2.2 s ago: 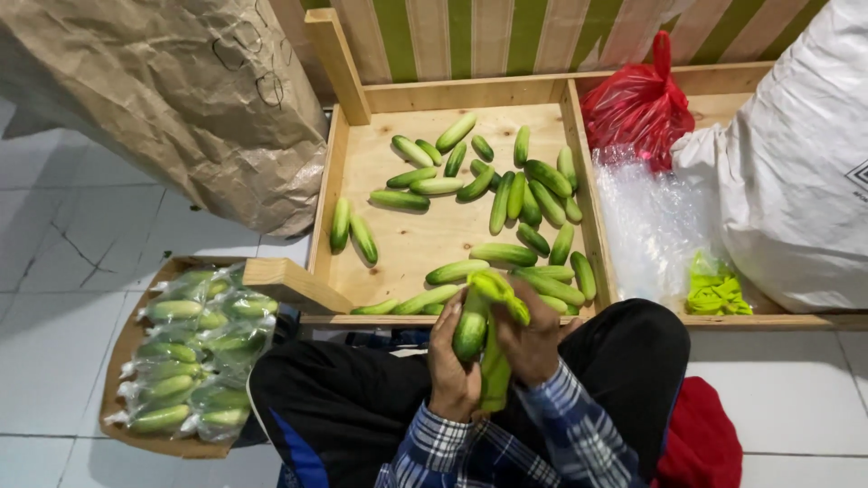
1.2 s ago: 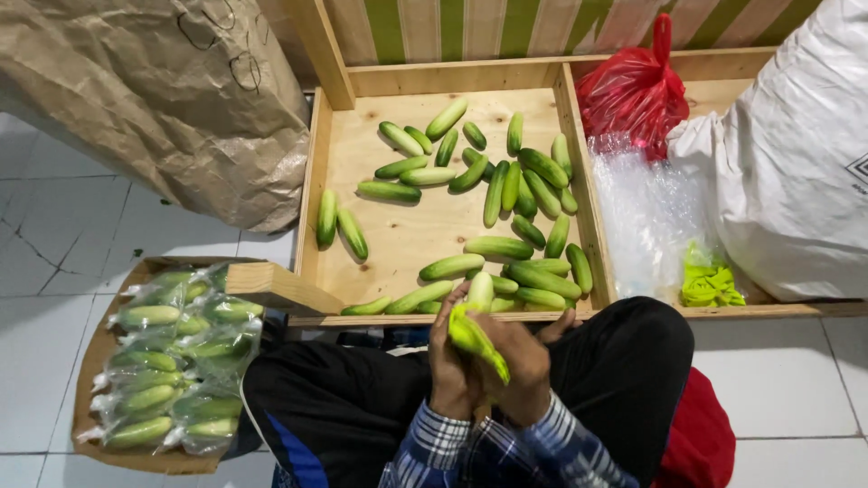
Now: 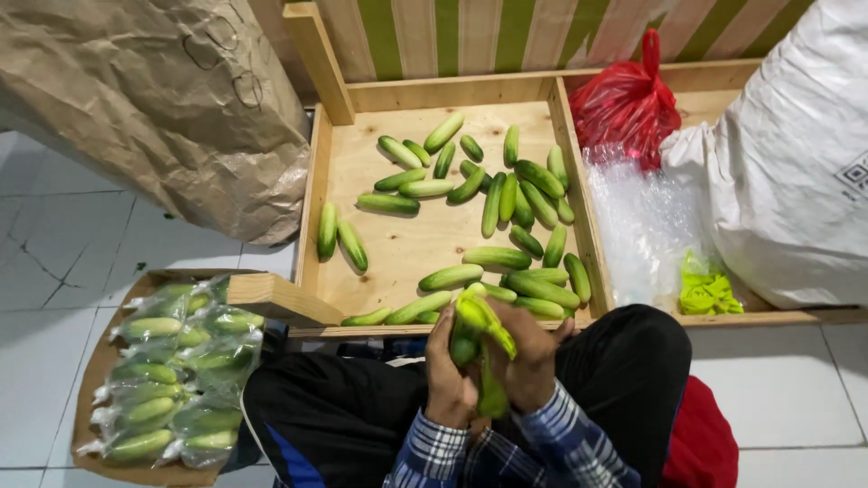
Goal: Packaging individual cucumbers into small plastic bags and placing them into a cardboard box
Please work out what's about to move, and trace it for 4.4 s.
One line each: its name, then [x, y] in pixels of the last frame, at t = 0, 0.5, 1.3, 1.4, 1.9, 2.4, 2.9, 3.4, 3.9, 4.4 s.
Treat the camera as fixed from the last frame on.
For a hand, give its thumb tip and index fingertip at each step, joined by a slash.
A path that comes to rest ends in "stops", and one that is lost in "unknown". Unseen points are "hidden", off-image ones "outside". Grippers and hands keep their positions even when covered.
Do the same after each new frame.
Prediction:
green cucumber: [465, 336] [471, 314] [439, 318] [438, 317] [442, 309] [443, 313] [429, 316] [433, 313] [460, 280] [438, 265]
neon yellow-green cloth: [488, 339] [460, 353] [509, 317] [507, 319] [470, 343] [474, 361] stops
small clear plastic bag: hidden hidden hidden hidden hidden hidden [628, 241] [637, 217] [515, 248] [463, 245]
left hand: [450, 313]/[456, 299] [453, 305]/[471, 298] [422, 304]/[445, 303] [423, 301]/[446, 301] [428, 295]/[447, 291] [429, 298]/[448, 294] [415, 301]/[438, 297] [419, 299]/[441, 297] [449, 263]/[470, 252] [425, 252]/[433, 249]
right hand: [487, 330]/[485, 299] [462, 356]/[458, 333] [506, 303]/[500, 293] [502, 312]/[500, 298] [471, 375]/[467, 338] [618, 235]/[618, 237] [638, 256]/[625, 249] [669, 210]/[660, 209] [531, 256]/[504, 240] [495, 255]/[490, 239]

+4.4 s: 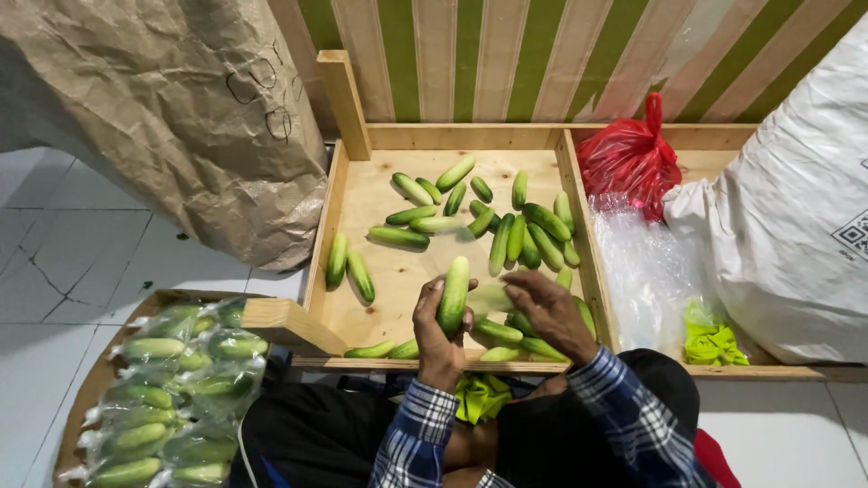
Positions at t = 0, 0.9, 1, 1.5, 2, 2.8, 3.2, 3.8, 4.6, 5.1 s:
green cucumber: [453, 296] [526, 295] [532, 298] [545, 283] [513, 291] [510, 280] [503, 269] [510, 265] [501, 273] [497, 282]
small clear plastic bag: [477, 278] [479, 275] [480, 276] [486, 285] [484, 302] [481, 296] [487, 297] [484, 284] [491, 287] [488, 290]
left hand: [441, 283]/[449, 280] [463, 288]/[462, 273] [462, 288]/[459, 270] [472, 306]/[451, 281] [489, 294]/[487, 296] [467, 292]/[473, 276] [481, 284]/[481, 287] [466, 270]/[466, 266] [476, 273]/[483, 266] [476, 269]/[481, 265]
right hand: [509, 289]/[503, 274] [533, 272]/[520, 270] [550, 262]/[516, 269] [504, 287]/[521, 276] [486, 309]/[493, 284] [498, 296]/[504, 271] [511, 283]/[500, 256] [510, 297]/[508, 250] [507, 294]/[503, 251] [495, 302]/[505, 265]

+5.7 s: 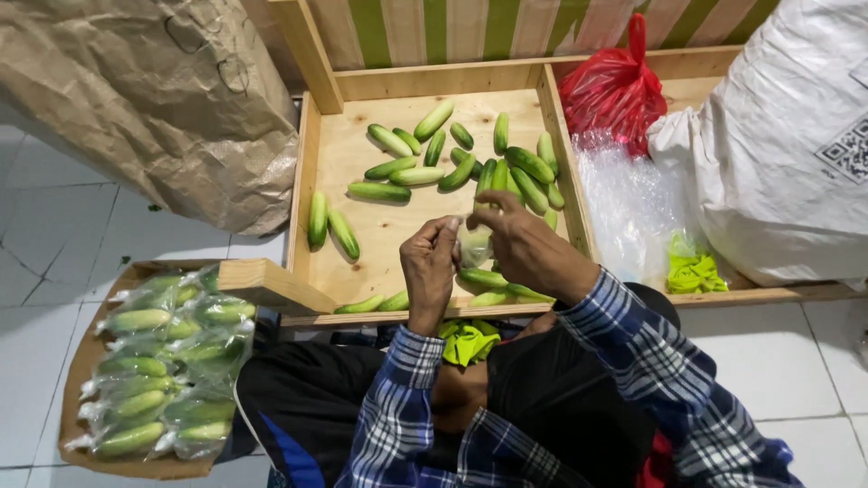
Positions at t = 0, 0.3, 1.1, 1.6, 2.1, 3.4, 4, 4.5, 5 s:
green cucumber: [473, 249] [463, 259] [476, 278] [471, 273] [474, 271] [476, 280] [488, 319] [498, 298] [486, 309]
small clear plastic bag: [473, 245] [466, 253] [479, 266] [478, 264] [481, 263] [477, 272] [487, 308] [498, 288] [486, 299]
left hand: [457, 224]/[465, 223] [445, 234]/[456, 226] [466, 260]/[459, 239] [460, 249]/[467, 249] [474, 261]/[467, 247] [470, 242]/[469, 243] [505, 266]/[500, 254] [497, 250]/[488, 244] [496, 251]/[486, 244]
right hand: [496, 244]/[469, 227] [494, 262]/[490, 259] [508, 253]/[490, 222] [510, 244]/[502, 239] [505, 237]/[501, 232] [483, 259]/[479, 250] [489, 273]/[490, 263] [497, 254]/[499, 241] [493, 267]/[494, 241]

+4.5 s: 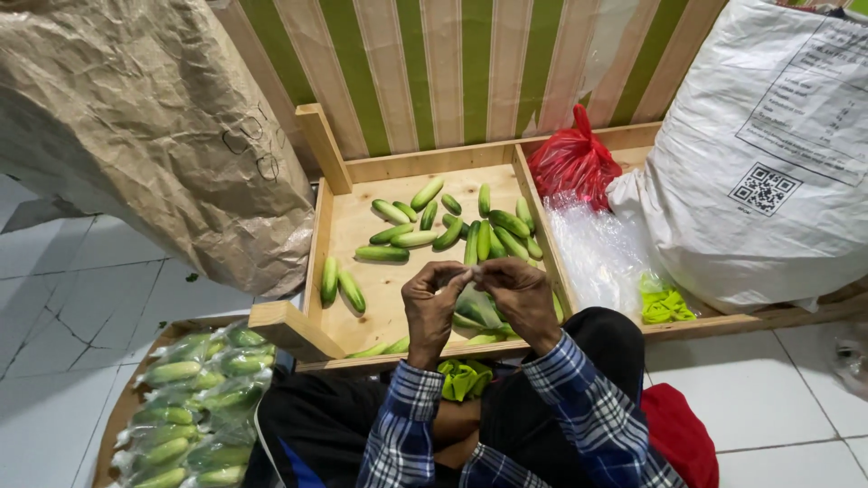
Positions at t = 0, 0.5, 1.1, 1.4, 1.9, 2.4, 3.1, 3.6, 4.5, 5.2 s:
green cucumber: [476, 312] [467, 321] [468, 311] [465, 310] [461, 311] [461, 322] [460, 308] [456, 339] [455, 334] [458, 328]
small clear plastic bag: [476, 304] [466, 313] [468, 302] [468, 300] [463, 301] [461, 312] [461, 303] [457, 324] [455, 321] [458, 317]
left hand: [471, 273]/[464, 269] [472, 274]/[463, 270] [468, 269]/[466, 263] [471, 269]/[460, 258] [466, 272]/[467, 268] [473, 289]/[466, 284] [456, 283]/[468, 275] [459, 280]/[465, 292] [456, 291]/[463, 300] [460, 284]/[464, 296]
right hand: [474, 278]/[474, 267] [469, 286]/[467, 265] [473, 276]/[477, 264] [472, 274]/[473, 259] [473, 276]/[472, 265] [467, 297]/[461, 263] [468, 291]/[470, 279] [464, 278]/[459, 273] [457, 287]/[450, 276] [458, 289]/[455, 274]

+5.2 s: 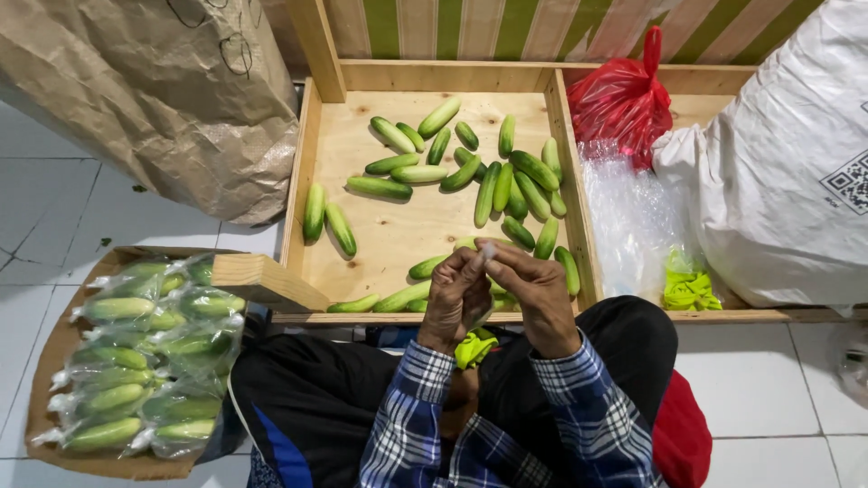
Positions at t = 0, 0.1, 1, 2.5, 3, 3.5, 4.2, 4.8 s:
small clear plastic bag: [477, 296] [477, 297] [465, 279] [446, 291] [438, 295] [429, 301] [435, 307] [442, 312]
left hand: [482, 254]/[485, 268] [485, 257]/[483, 272] [455, 279]/[478, 287] [438, 280]/[436, 275] [429, 288]/[425, 284] [428, 294]/[421, 289] [423, 303]/[425, 297] [429, 302]/[428, 299]
right hand: [484, 264]/[481, 245] [487, 264]/[484, 248] [464, 276]/[463, 264] [443, 272]/[450, 258] [432, 293]/[428, 276] [432, 300]/[426, 290] [437, 299]/[432, 295] [440, 300]/[432, 301]

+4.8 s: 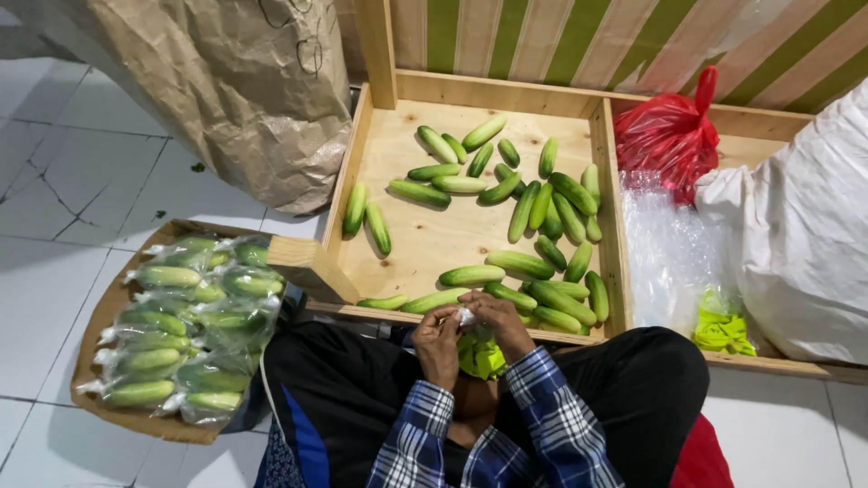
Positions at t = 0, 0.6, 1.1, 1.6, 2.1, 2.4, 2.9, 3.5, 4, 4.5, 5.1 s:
green cucumber: hidden [470, 330] [472, 333] [457, 299] [360, 333] [282, 358] [195, 379] [219, 364] hidden hidden hidden
small clear plastic bag: [471, 324] [466, 318] [466, 320] [456, 300] [359, 330] [281, 353] [195, 377] [217, 362] [223, 378] [235, 376] [231, 376]
left hand: [459, 312]/[458, 309] [448, 312]/[449, 309] [441, 309]/[448, 312] [429, 297]/[433, 301] [298, 335]/[309, 333] [250, 361]/[230, 361] [143, 393]/[128, 404] [189, 368]/[163, 373] [197, 361]/[186, 350] [210, 360]/[202, 351] [206, 359]/[197, 349]
right hand: [471, 312]/[463, 312] [458, 330]/[456, 311] [458, 321]/[463, 299] [478, 297]/[476, 271] [381, 327]/[378, 309] [294, 363]/[293, 335] [231, 394]/[238, 341] [247, 376]/[219, 352] [245, 377]/[212, 360] [250, 376]/[216, 360] [240, 380]/[220, 365]

